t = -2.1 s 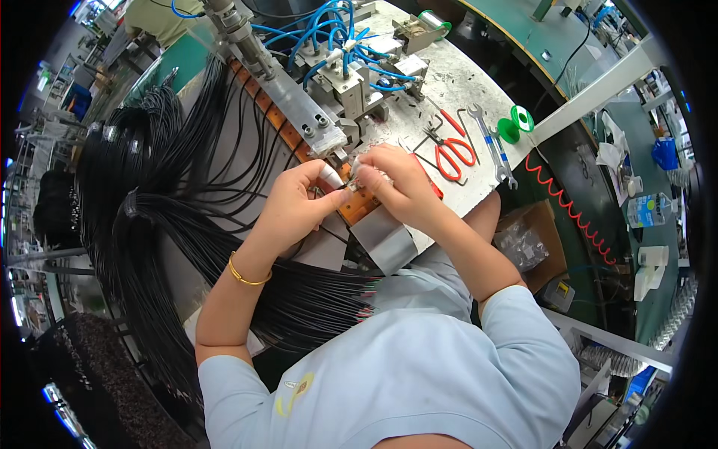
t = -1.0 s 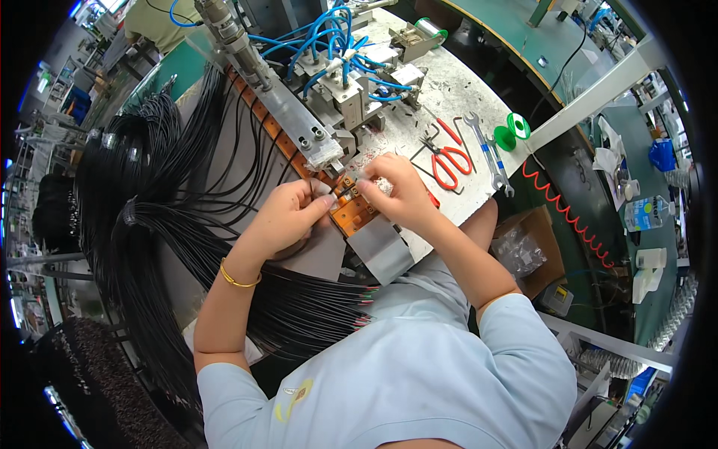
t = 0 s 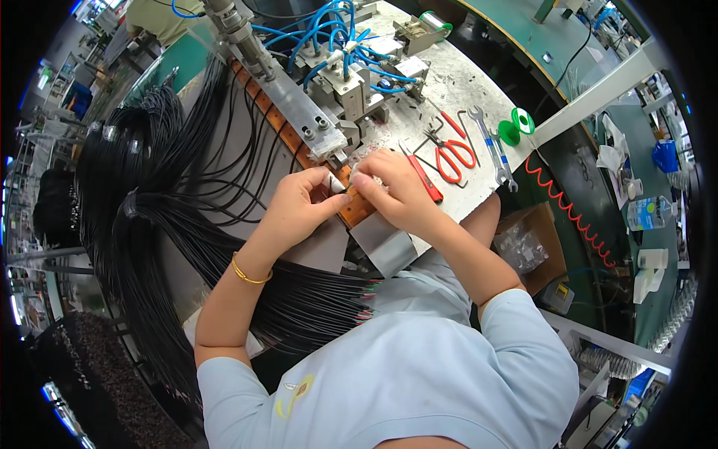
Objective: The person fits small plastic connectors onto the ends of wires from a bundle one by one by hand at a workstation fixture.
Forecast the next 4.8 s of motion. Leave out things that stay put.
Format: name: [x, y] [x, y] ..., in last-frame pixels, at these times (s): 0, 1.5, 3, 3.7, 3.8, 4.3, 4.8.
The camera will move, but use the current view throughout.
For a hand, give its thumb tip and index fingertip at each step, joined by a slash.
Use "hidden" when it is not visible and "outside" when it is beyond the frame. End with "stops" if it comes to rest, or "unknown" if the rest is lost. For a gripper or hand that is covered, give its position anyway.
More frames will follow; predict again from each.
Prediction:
small bunch of black cables: hidden hidden [328, 219] [324, 180] [324, 180] [325, 184] [311, 175]
left hand: [347, 196]/[340, 199] [351, 199]/[345, 197] [354, 226]/[342, 230] [344, 189]/[337, 197] [345, 184]/[339, 192] [342, 188]/[342, 195] [331, 173]/[328, 182]
right hand: [359, 181]/[361, 178] [362, 181]/[362, 175] [377, 152]/[385, 171] [358, 187]/[358, 179] [355, 187]/[358, 180] [357, 174]/[361, 176] [367, 163]/[370, 170]

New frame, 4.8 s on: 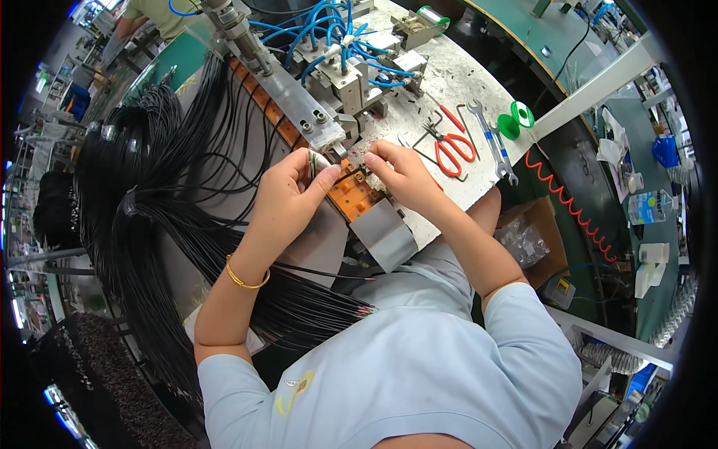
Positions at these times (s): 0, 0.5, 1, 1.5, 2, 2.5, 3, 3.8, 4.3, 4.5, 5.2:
small bunch of black cables: [311, 169] [320, 179] [320, 180] [319, 183] [315, 181] [319, 178] [315, 181] stops
black cable with stripped end: hidden hidden hidden hidden hidden hidden [331, 175] [342, 182] [345, 182] [347, 180] hidden
left hand: [331, 167]/[328, 177] [341, 186]/[332, 192] [342, 187]/[330, 190] [343, 190]/[334, 189] [329, 188]/[318, 191] [334, 182]/[323, 186] [336, 180]/[330, 187] [347, 190]/[344, 186] [338, 191]/[322, 195] [337, 180]/[320, 177] [344, 185]/[338, 191]
right hand: [366, 158]/[370, 164] [362, 162]/[371, 162] [351, 184]/[350, 175] [353, 176]/[356, 176] [364, 163]/[369, 165] [374, 160]/[378, 160] [369, 167]/[371, 161] [359, 175]/[362, 166] [367, 163]/[373, 167] [363, 164]/[369, 168] [356, 183]/[356, 174]

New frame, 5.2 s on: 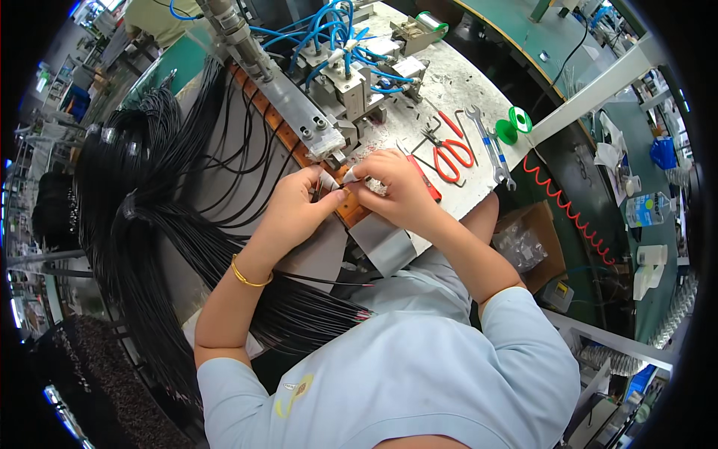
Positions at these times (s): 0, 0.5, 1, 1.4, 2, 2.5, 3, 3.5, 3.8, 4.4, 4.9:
black cable with stripped end: hidden hidden hidden hidden hidden hidden hidden hidden [330, 180] [338, 184] [346, 184]
left hand: [344, 191]/[338, 196] [344, 189]/[341, 198] [333, 194]/[325, 197] [331, 193]/[322, 192] [346, 195]/[336, 198] [339, 190]/[332, 196] [331, 188]/[324, 193] [327, 195]/[318, 194] [342, 195]/[333, 199] [338, 187]/[334, 196] [344, 186]/[334, 198]
right hand: [355, 188]/[356, 179] [356, 176]/[360, 179] [366, 162]/[372, 171] [361, 167]/[369, 176] [357, 189]/[359, 182] [356, 176]/[360, 174] [362, 167]/[368, 173] [363, 169]/[371, 173] [365, 165]/[372, 167] [358, 184]/[358, 179] [359, 174]/[361, 180]

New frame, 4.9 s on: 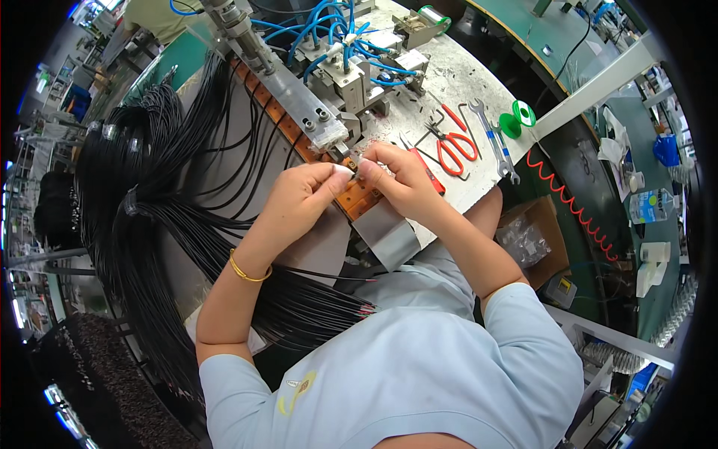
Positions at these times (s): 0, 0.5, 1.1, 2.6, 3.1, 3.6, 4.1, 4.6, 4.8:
black cable with stripped end: hidden hidden [317, 185] [344, 177] [342, 180] hidden hidden hidden hidden
left hand: [346, 179]/[336, 191] [347, 186]/[342, 187] [331, 190]/[321, 187] [340, 186]/[333, 186] [360, 238]/[353, 233] [342, 184]/[332, 188] [343, 184]/[340, 191] [340, 185]/[341, 192] [346, 181]/[346, 184]
right hand: [361, 167]/[364, 173] [363, 160]/[368, 169] [365, 161]/[370, 168] [361, 171]/[364, 171] [371, 160]/[380, 163] [368, 158]/[375, 159] [358, 183]/[357, 175] [364, 179]/[362, 171] [365, 170]/[365, 166]

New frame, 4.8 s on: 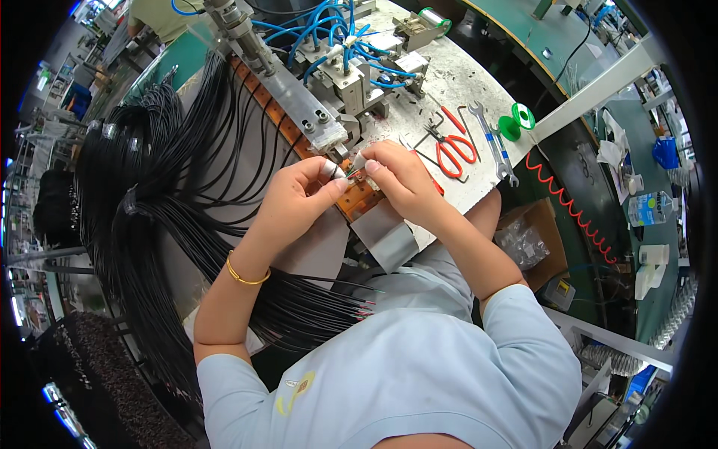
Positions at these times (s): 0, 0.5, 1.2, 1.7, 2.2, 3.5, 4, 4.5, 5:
black cable with stripped end: hidden [323, 180] [341, 180] [342, 182] [348, 178] hidden hidden hidden hidden
left hand: [345, 183]/[345, 186] [331, 191]/[322, 189] [347, 192]/[340, 189] [339, 184]/[333, 186] [346, 184]/[345, 186] [346, 186]/[335, 193] [345, 183]/[341, 195] [344, 175]/[348, 178] [346, 179]/[346, 184]
right hand: [364, 172]/[364, 168] [371, 159]/[379, 160] [358, 176]/[361, 169] [355, 185]/[360, 178] [359, 168]/[361, 177] [361, 168]/[366, 166] [360, 180]/[363, 173] [356, 172]/[353, 169] [356, 168]/[363, 165]

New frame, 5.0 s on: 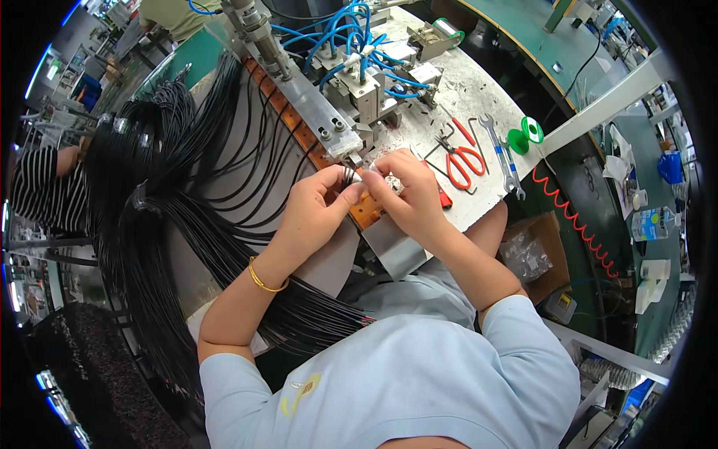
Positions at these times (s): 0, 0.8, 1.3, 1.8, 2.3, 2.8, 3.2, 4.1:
black cable with stripped end: hidden [346, 179] [359, 185] [359, 182] [365, 185] [368, 187] hidden hidden
left hand: [359, 186]/[358, 191] [359, 190]/[356, 192] [366, 196]/[361, 198] [366, 188]/[355, 189] [356, 193]/[345, 189] [356, 191]/[341, 187] [350, 187]/[343, 189] [350, 186]/[344, 195]
right hand: [369, 176]/[376, 174] [382, 164]/[392, 167] [376, 187]/[380, 180] [376, 182]/[380, 181] [386, 171]/[393, 175] [385, 167]/[390, 181] [396, 153]/[400, 158] [371, 188]/[375, 184]

